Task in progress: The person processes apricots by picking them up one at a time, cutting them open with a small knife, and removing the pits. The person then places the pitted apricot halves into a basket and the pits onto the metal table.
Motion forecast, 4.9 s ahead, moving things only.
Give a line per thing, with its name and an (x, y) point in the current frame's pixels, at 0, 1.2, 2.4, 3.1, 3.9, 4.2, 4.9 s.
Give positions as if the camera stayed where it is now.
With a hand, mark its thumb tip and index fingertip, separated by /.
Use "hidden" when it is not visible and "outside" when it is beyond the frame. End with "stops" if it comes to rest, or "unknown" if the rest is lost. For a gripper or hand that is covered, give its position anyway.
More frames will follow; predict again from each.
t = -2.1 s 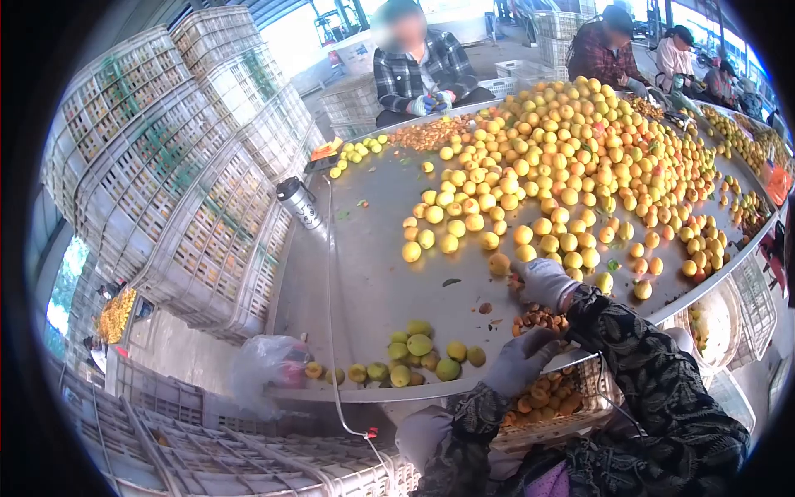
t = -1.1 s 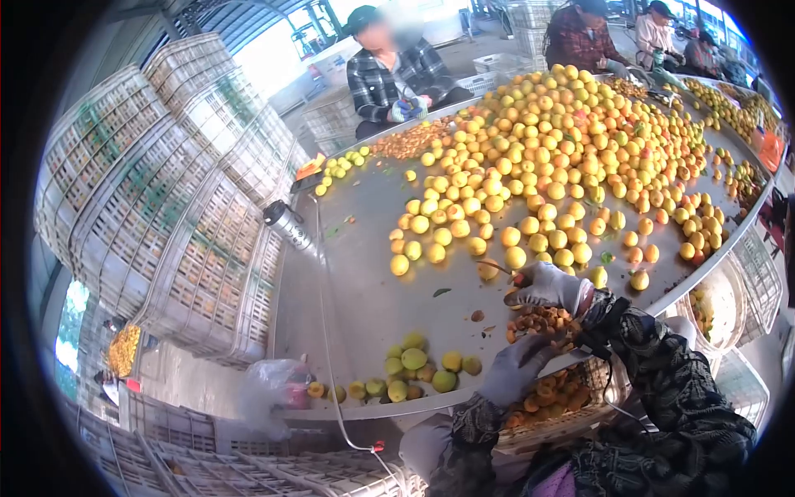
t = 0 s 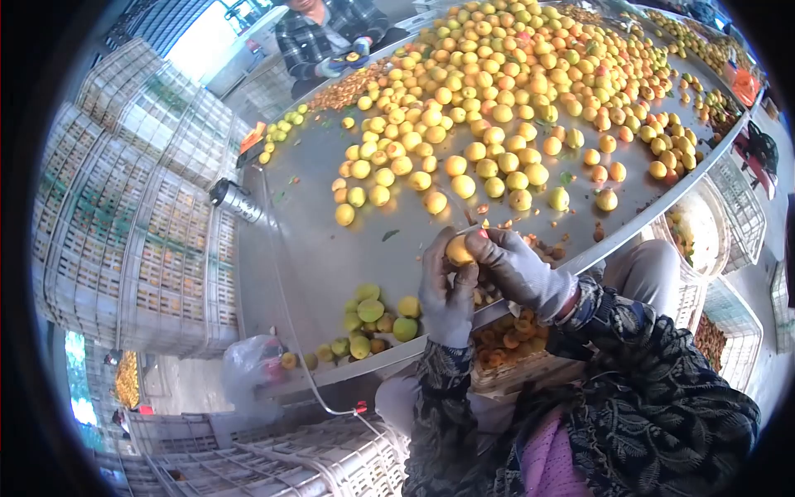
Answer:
small curved knife with red handle: (479, 226) (481, 253) (475, 263) (500, 284) (518, 282) (520, 208) (504, 223)
orange-yellow apricot: (460, 250) (457, 262) (450, 254) (468, 274) (475, 297) (472, 270) (495, 254)
left hand: (468, 256)/(444, 232) (455, 264)/(464, 255) (427, 262)/(448, 241) (472, 284)/(472, 254) (495, 313)/(486, 285) (499, 278)/(485, 258) (496, 259)/(488, 243)
right hand: (472, 235)/(464, 260) (476, 267)/(470, 273) (474, 280)/(467, 253) (496, 296)/(485, 289) (520, 300)/(521, 298) (514, 228)/(512, 242) (495, 242)/(494, 237)

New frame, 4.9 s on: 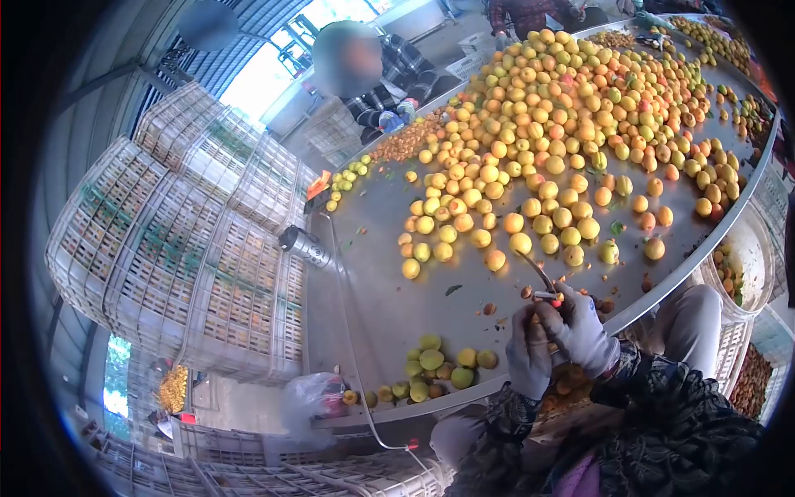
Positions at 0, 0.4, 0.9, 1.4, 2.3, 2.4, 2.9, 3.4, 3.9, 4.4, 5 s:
small curved knife with red handle: (550, 290) (556, 266) (588, 297) (576, 248) (559, 229) (569, 226) (614, 237) (582, 243) (531, 271) (522, 308) (527, 312)
orange-yellow apricot: (542, 318) (542, 320) (583, 331) (545, 343) (523, 332) (520, 328) (500, 320) (561, 368) hidden hidden hidden
yellow apricot: (573, 255) (573, 255) (573, 255) (573, 255) (573, 255) (573, 255) (573, 255) (573, 255) (525, 297) (507, 318) (510, 322)
left hand: (542, 322)/(537, 306) (517, 317)/(548, 326) (586, 348)/(582, 339) (545, 330)/(551, 323) (538, 332)/(534, 317) (534, 326)/(526, 319) (519, 318)/(506, 306) (557, 331)/(571, 340) (505, 311)/(510, 293) (482, 325)/(504, 306) (496, 324)/(507, 314)
right hand: (541, 308)/(542, 302) (552, 276)/(541, 282) (583, 302)/(571, 313) (555, 271)/(548, 278) (536, 243)/(532, 255) (547, 240)/(549, 254) (596, 254)/(592, 259) (584, 263)/(581, 241) (525, 304)/(521, 300) (528, 323)/(520, 324) (520, 328)/(521, 326)

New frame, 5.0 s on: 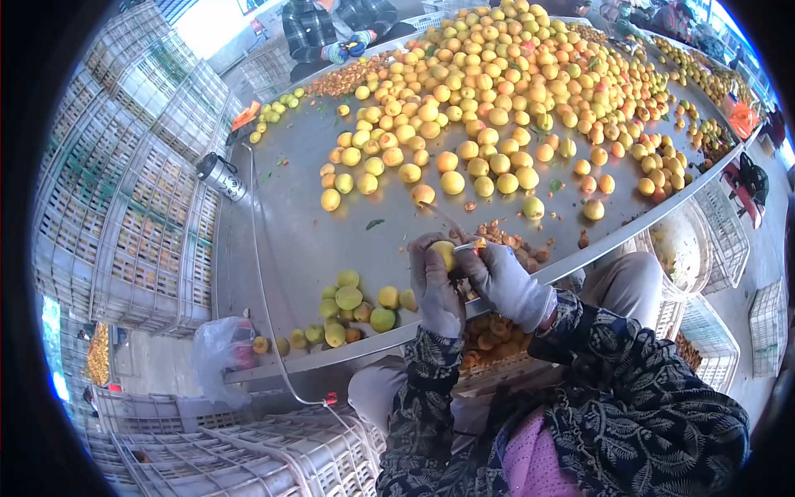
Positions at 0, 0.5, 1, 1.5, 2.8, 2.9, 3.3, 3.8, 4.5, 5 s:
small curved knife with red handle: (466, 241) (464, 253) (473, 270) (485, 274) (500, 280) (500, 281) (503, 206) (475, 245) (524, 228) (517, 220)
yellow apricot: (442, 256) (430, 243) (438, 263) (447, 263) (458, 281) (458, 285) (487, 249) (501, 256) (518, 266) (500, 256)
left hand: (431, 250)/(443, 242) (408, 249)/(428, 229) (413, 264)/(422, 237) (444, 272)/(446, 240) (468, 286)/(467, 258) (473, 297)/(475, 273) (495, 258)/(476, 234) (455, 252)/(477, 256) (531, 297)/(520, 288) (509, 261)/(492, 250)
right hand: (458, 257)/(457, 258) (465, 271)/(459, 247) (473, 286)/(469, 279) (481, 287)/(467, 275) (492, 294)/(491, 304) (491, 299)/(495, 306) (497, 219)/(484, 226) (469, 250)/(485, 251) (508, 239)/(500, 237) (504, 236)/(492, 230)

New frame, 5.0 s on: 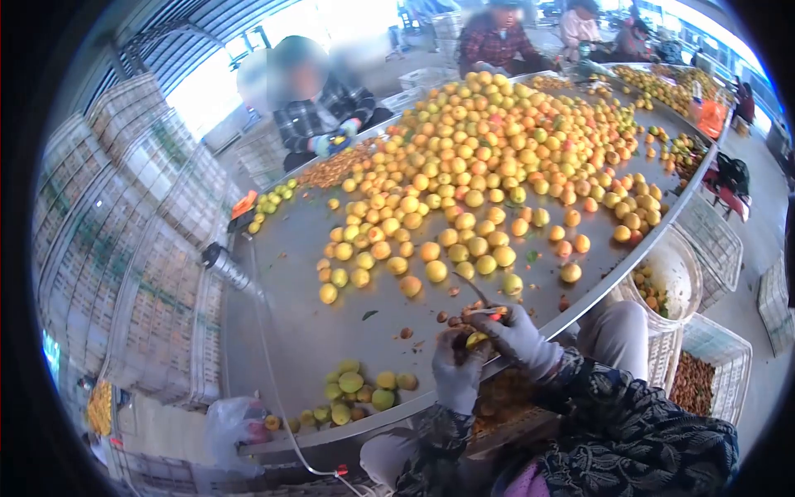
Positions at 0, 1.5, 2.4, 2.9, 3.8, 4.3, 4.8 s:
small curved knife with red handle: (487, 306) (481, 320) (471, 354) (500, 307) (499, 314) (489, 332) (485, 327)
yellow apricot: (476, 338) (474, 338) (466, 364) (480, 340) (483, 346) stops
left hand: (484, 341)/(468, 334) (464, 334)/(471, 331) (461, 351)/(471, 343) (484, 340)/(482, 330) (491, 350)/(484, 327) (487, 353)/(492, 338) (461, 352)/(465, 336)
right hand: (475, 322)/(467, 316) (479, 338)/(476, 325) (463, 360)/(465, 346) (488, 329)/(483, 327) (489, 341)/(492, 321) (485, 367)/(488, 339) (485, 364)/(473, 339)

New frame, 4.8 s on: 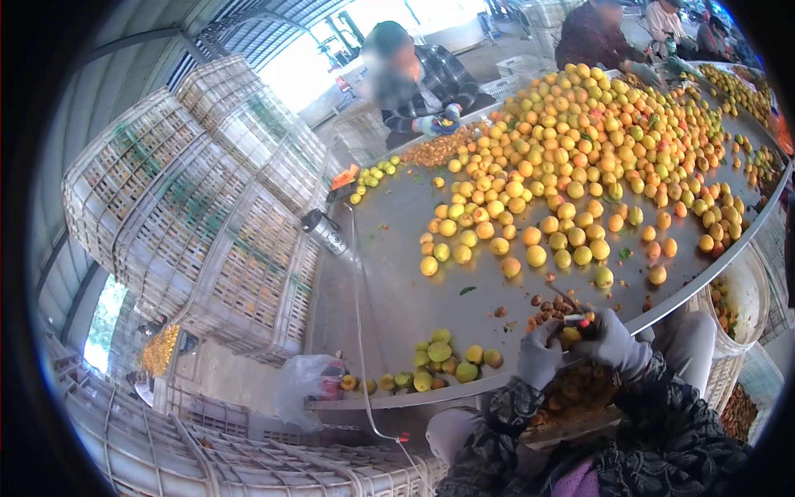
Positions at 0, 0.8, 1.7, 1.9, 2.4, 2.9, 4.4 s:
small curved knife with red handle: (576, 313) (605, 273) (555, 309) (553, 312) (550, 307) (551, 311) (570, 343)
yellow apricot: (569, 335) (549, 327) hidden hidden hidden hidden hidden
pale yellow-green apricot: (602, 277) (605, 279) (539, 318) (538, 321) (521, 314) (535, 302) (540, 337)
left hand: (551, 335)/(557, 321) (549, 328)/(552, 320) (513, 307)/(537, 304) (526, 311)/(542, 308) (501, 306)/(515, 297) (510, 307)/(531, 294) (550, 351)/(550, 325)
right hand: (570, 350)/(564, 324) (609, 286)/(605, 264) (554, 322)/(548, 321) (551, 321)/(547, 320) (551, 324)/(558, 318) (549, 323)/(549, 300) (563, 363)/(560, 359)

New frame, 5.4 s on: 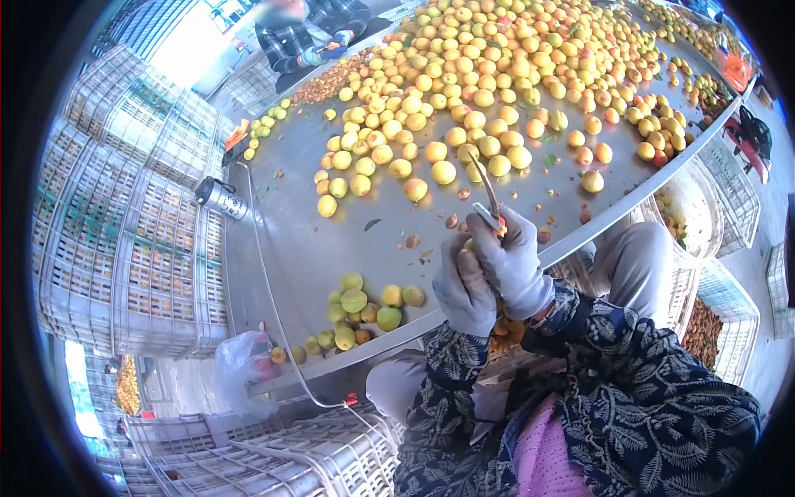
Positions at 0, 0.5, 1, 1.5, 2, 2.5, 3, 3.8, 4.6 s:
small curved knife with red handle: (493, 211) (448, 247) (508, 209) (505, 147) (442, 197) (465, 170) (444, 189) (497, 162) (471, 221)
pale yellow-green apricot: (472, 247) (492, 252) (509, 256) (470, 260) (467, 272) (475, 274) (467, 273) (457, 242) (458, 237)
left hand: (465, 248)/(472, 236) (459, 247)/(470, 253) (515, 261)/(503, 244) (464, 247)/(470, 238) (476, 261)/(462, 244) (492, 265)/(476, 242) (487, 264)/(470, 240) (476, 247)/(470, 229) (467, 236)/(457, 215)
right hand: (469, 227)/(471, 230) (453, 245)/(460, 241) (493, 232)/(482, 235) (477, 160)/(469, 176) (421, 222)/(419, 230) (445, 198)/(447, 216) (428, 220)/(447, 234) (471, 178)/(472, 194) (473, 235)/(461, 244)

